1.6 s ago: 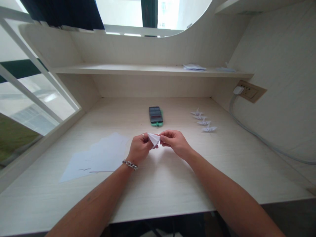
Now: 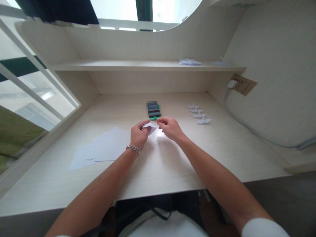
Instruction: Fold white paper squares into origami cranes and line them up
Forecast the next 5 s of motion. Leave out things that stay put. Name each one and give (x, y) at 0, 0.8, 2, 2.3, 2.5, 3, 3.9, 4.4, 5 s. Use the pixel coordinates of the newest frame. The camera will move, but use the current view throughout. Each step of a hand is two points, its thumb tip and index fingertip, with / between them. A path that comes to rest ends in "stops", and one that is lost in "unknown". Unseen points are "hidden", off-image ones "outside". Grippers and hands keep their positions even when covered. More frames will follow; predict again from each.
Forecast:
folded white origami paper: (151, 126) (153, 130) (153, 132) (152, 132) (152, 132) (155, 131) (149, 128) (148, 127) (146, 125)
left hand: (152, 127)/(150, 121) (156, 128)/(155, 125) (157, 131)/(159, 128) (158, 131)/(158, 129) (158, 131)/(158, 129) (158, 130)/(159, 125) (153, 126)/(150, 122) (151, 124)/(147, 122) (147, 120)/(141, 121)
right hand: (158, 123)/(155, 122) (156, 127)/(153, 126) (155, 131)/(155, 129) (154, 132)/(153, 129) (153, 132)/(153, 129) (156, 126)/(155, 127) (151, 131)/(153, 131) (148, 134)/(152, 130) (150, 129)/(151, 128)

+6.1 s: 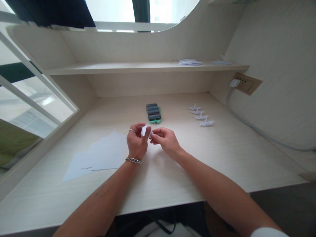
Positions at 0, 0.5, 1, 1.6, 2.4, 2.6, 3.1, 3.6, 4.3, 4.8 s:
folded white origami paper: (147, 132) (151, 133) (154, 133) (155, 136) (155, 135) (157, 132) (158, 132) (156, 133) (157, 137) (158, 139)
left hand: (151, 128)/(144, 125) (154, 132)/(152, 125) (157, 134)/(154, 125) (157, 135)/(156, 131) (158, 135)/(156, 132) (153, 131)/(155, 129) (155, 132)/(156, 130) (156, 132)/(154, 132) (160, 135)/(158, 137) (162, 136)/(158, 140)
right hand: (150, 134)/(152, 134) (154, 131)/(154, 132) (157, 131)/(155, 126) (157, 133)/(155, 130) (155, 132)/(155, 132) (157, 129)/(157, 130) (157, 131)/(158, 132) (156, 130)/(154, 131) stops

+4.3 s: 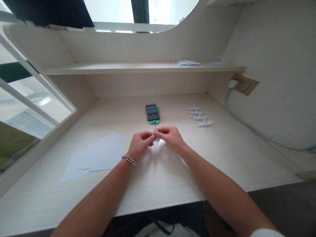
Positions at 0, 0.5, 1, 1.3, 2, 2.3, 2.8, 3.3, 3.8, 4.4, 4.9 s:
left hand: (159, 135)/(156, 137) (160, 137)/(157, 140) (160, 137)/(157, 141) (160, 137)/(156, 141) (160, 139)/(157, 141) (160, 141)/(158, 142) (161, 141)/(158, 143) (161, 140)/(157, 143) (155, 132)/(155, 133) (156, 133)/(153, 131) (158, 135)/(153, 129)
right hand: (154, 133)/(154, 133) (155, 133)/(153, 134) (154, 133)/(153, 134) (154, 132)/(153, 134) (154, 132)/(153, 133) (157, 126)/(154, 130) (155, 130)/(155, 133) (155, 132)/(154, 135) (154, 134)/(153, 132) (153, 134)/(154, 134) (155, 132)/(156, 130)

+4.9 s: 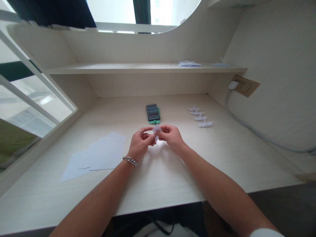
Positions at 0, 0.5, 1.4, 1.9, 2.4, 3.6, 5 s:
folded white origami paper: (157, 132) (158, 130) (160, 129) (155, 137) (154, 135) (156, 137) (156, 138)
left hand: (158, 135)/(153, 129) (160, 137)/(155, 130) (161, 143)/(158, 144) (153, 135)/(152, 133) (155, 134)/(150, 129) (154, 135)/(154, 136) (156, 136)/(155, 139)

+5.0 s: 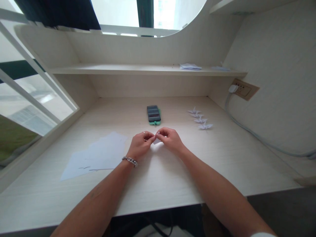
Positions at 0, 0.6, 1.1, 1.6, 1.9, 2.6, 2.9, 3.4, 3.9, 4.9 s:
folded white origami paper: (157, 139) (155, 140) (153, 137) (153, 134) (154, 134) (154, 131) (155, 129) (155, 132) stops
left hand: (156, 137)/(155, 140) (153, 137)/(154, 139) (151, 133)/(149, 136) (154, 135)/(151, 135) stops

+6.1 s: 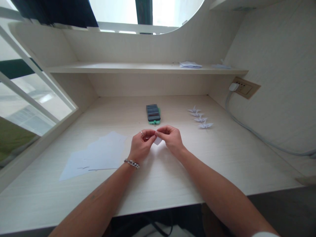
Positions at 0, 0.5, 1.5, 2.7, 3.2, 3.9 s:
folded white origami paper: (157, 139) (157, 139) (155, 141) (154, 131) (152, 138) (151, 142)
left hand: (158, 135)/(156, 133) (157, 136)/(154, 127) (156, 135)/(155, 136) (155, 133)/(153, 135) stops
right hand: (155, 133)/(158, 131) (154, 134)/(158, 131) (153, 136)/(156, 133) (151, 137)/(155, 142) (150, 138)/(155, 143) (151, 139)/(154, 144)

